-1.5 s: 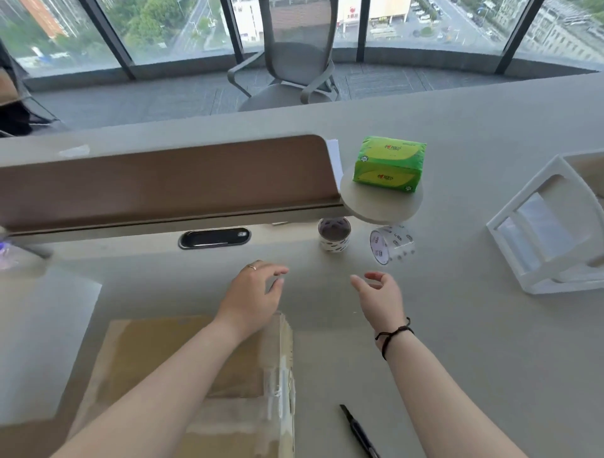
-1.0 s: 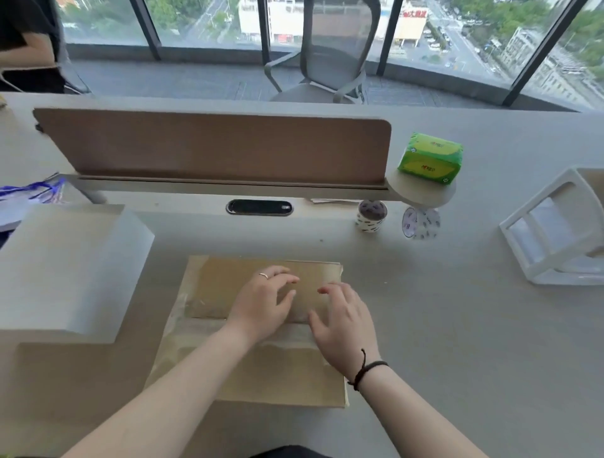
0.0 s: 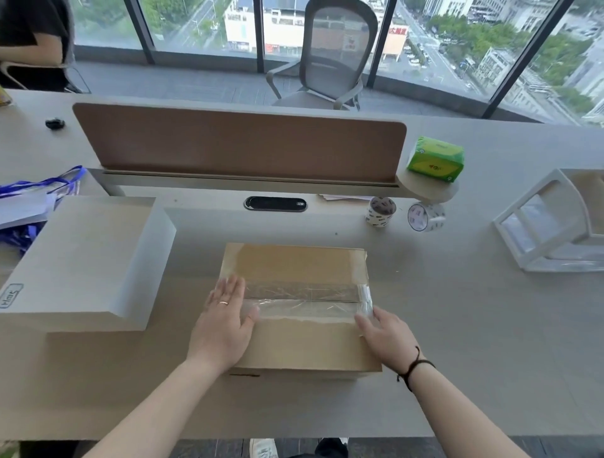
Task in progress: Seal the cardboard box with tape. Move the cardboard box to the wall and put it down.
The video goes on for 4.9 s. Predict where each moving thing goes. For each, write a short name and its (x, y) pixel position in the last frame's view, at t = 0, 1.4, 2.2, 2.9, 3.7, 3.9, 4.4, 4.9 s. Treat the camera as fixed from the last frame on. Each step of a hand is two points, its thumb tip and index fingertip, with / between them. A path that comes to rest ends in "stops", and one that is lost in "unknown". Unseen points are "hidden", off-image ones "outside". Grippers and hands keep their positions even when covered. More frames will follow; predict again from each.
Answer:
brown cardboard box sealed with clear tape: (297, 308) (298, 308) (296, 308) (300, 310) (242, 309) (186, 350) outside hidden
left hand: (253, 303)/(238, 274) (226, 292)/(213, 325) (223, 292)/(207, 322) (236, 322)/(236, 321) (195, 378)/(183, 376) outside unknown
right hand: (360, 314)/(365, 330) (307, 305)/(318, 277) (323, 324)/(317, 306) (343, 333)/(348, 331) (311, 319)/(311, 303) (262, 351)/(259, 328) outside unknown

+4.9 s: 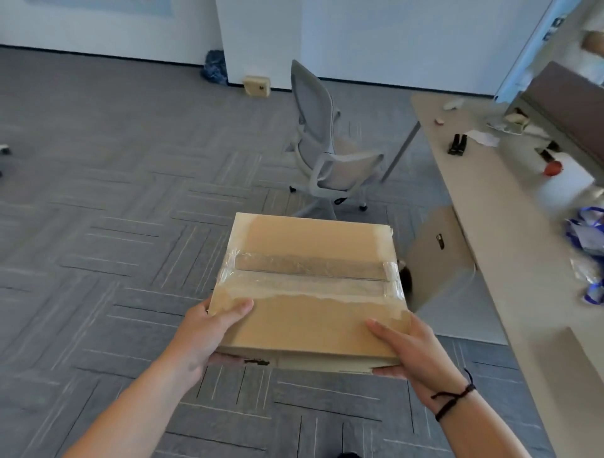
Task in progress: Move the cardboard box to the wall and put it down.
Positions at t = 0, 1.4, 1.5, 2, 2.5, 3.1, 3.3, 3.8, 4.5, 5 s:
brown cardboard box sealed with clear tape: (311, 288) (192, 83) (195, 80) (208, 49) (204, 29) (221, 16) (223, 9) (222, 3) (237, 1) (245, 10)
left hand: (256, 304)/(248, 303) (166, 86)/(165, 93) (171, 83)/(170, 89) (189, 51)/(187, 58) (189, 30)/(188, 38) (208, 15)/(207, 21) (211, 10)/(209, 16) (212, 4)/(211, 9) (228, 1)/(227, 5) (236, 9)/(235, 13)
right hand: (368, 321)/(374, 309) (215, 93)/(222, 96) (217, 89)/(223, 92) (226, 54)/(230, 58) (219, 33)/(223, 37) (232, 20)/(235, 23) (233, 13)/(236, 16) (231, 5)/(234, 8) (245, 4)/(247, 7) (253, 13)/(255, 16)

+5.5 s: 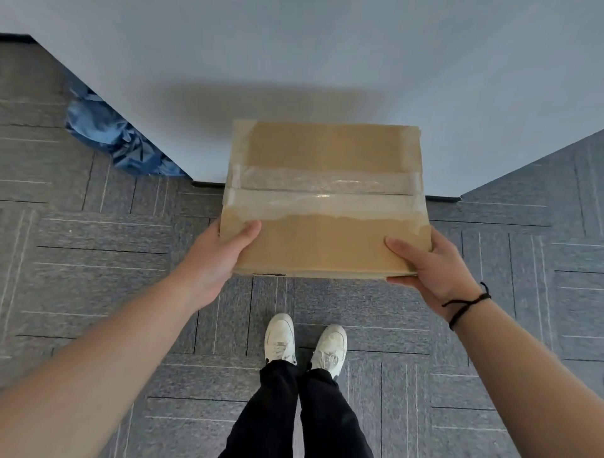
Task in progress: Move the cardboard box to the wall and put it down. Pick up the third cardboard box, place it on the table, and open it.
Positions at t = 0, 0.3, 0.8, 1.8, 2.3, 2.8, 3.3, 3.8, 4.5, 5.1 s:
brown cardboard box sealed with clear tape: (326, 198) (319, 204) (314, 204) (319, 204) (344, 212) (344, 212) (344, 212) hidden hidden hidden
left hand: (260, 221)/(256, 214) (273, 220)/(269, 213) (276, 219)/(276, 213) (299, 218)/(278, 197) (354, 231)/(332, 193) unknown
right hand: (387, 239)/(396, 225) (361, 237)/(368, 227) (350, 233)/(356, 221) (362, 245)/(363, 235) (469, 297)/(476, 260) unknown

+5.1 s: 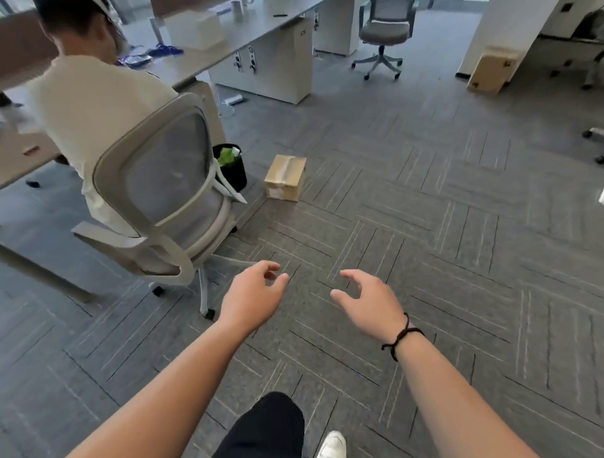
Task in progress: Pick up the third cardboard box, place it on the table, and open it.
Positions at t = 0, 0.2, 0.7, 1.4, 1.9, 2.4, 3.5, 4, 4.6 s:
brown cardboard box with loosely taped flaps: (285, 178) (285, 178) (285, 178) (285, 178) (285, 178) (285, 178) (288, 177) (278, 148) (269, 67)
left hand: (285, 273)/(280, 265) (288, 235)/(284, 233) (301, 128)/(299, 131) (298, 81)/(297, 83) (274, 86)/(274, 91) (266, 109)/(267, 115) (280, 181)/(281, 187) (262, 150)/(268, 150) (248, 64)/(256, 63)
right hand: (333, 288)/(340, 268) (335, 242)/(339, 229) (330, 133)/(333, 129) (319, 78)/(319, 79) (295, 75)/(294, 77) (284, 99)/(283, 102) (289, 160)/(294, 159) (284, 131)/(288, 130) (277, 46)/(284, 49)

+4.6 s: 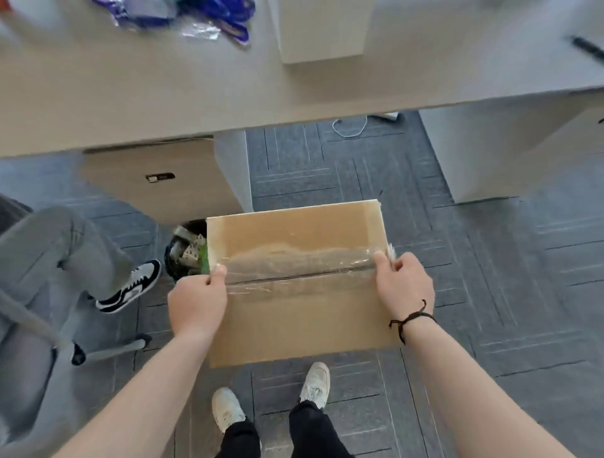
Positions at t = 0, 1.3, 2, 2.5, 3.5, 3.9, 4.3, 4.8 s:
brown cardboard box with loosely taped flaps: (302, 281) (419, 53) outside outside outside outside outside outside
left hand: (218, 264)/(212, 303) (352, 11)/(343, 33) outside outside outside outside outside outside
right hand: (382, 250)/(392, 273) (502, 17)/(512, 35) outside outside outside outside outside outside

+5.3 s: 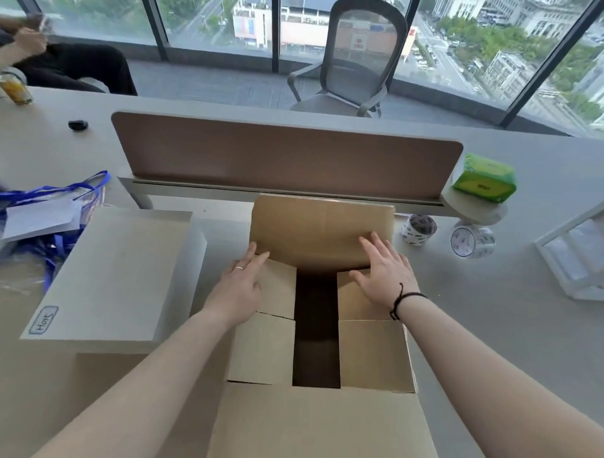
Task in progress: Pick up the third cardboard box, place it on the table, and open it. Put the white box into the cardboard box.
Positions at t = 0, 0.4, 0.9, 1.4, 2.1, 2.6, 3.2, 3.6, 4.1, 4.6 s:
brown cardboard box with loosely taped flaps: (319, 326) (319, 332) (323, 333) (333, 335) (331, 338) (337, 336) (340, 337) (341, 338) (350, 312) (350, 312)
left hand: (253, 281)/(267, 251) (264, 283)/(262, 246) (309, 358)/(301, 323) (307, 335)/(308, 326) (261, 344)/(271, 307) (269, 336)/(274, 289) (265, 330)/(253, 296) (277, 336)/(261, 295) (245, 356)/(230, 320) (107, 325)/(92, 327)
right hand: (353, 270)/(363, 236) (349, 283)/(356, 247) (336, 322)/(338, 309) (384, 301)/(373, 285) (416, 356)/(404, 311) (429, 356)/(416, 307) (435, 354)/(421, 306) (414, 346)/(411, 304) (318, 357)/(318, 320) (181, 291)/(190, 259)

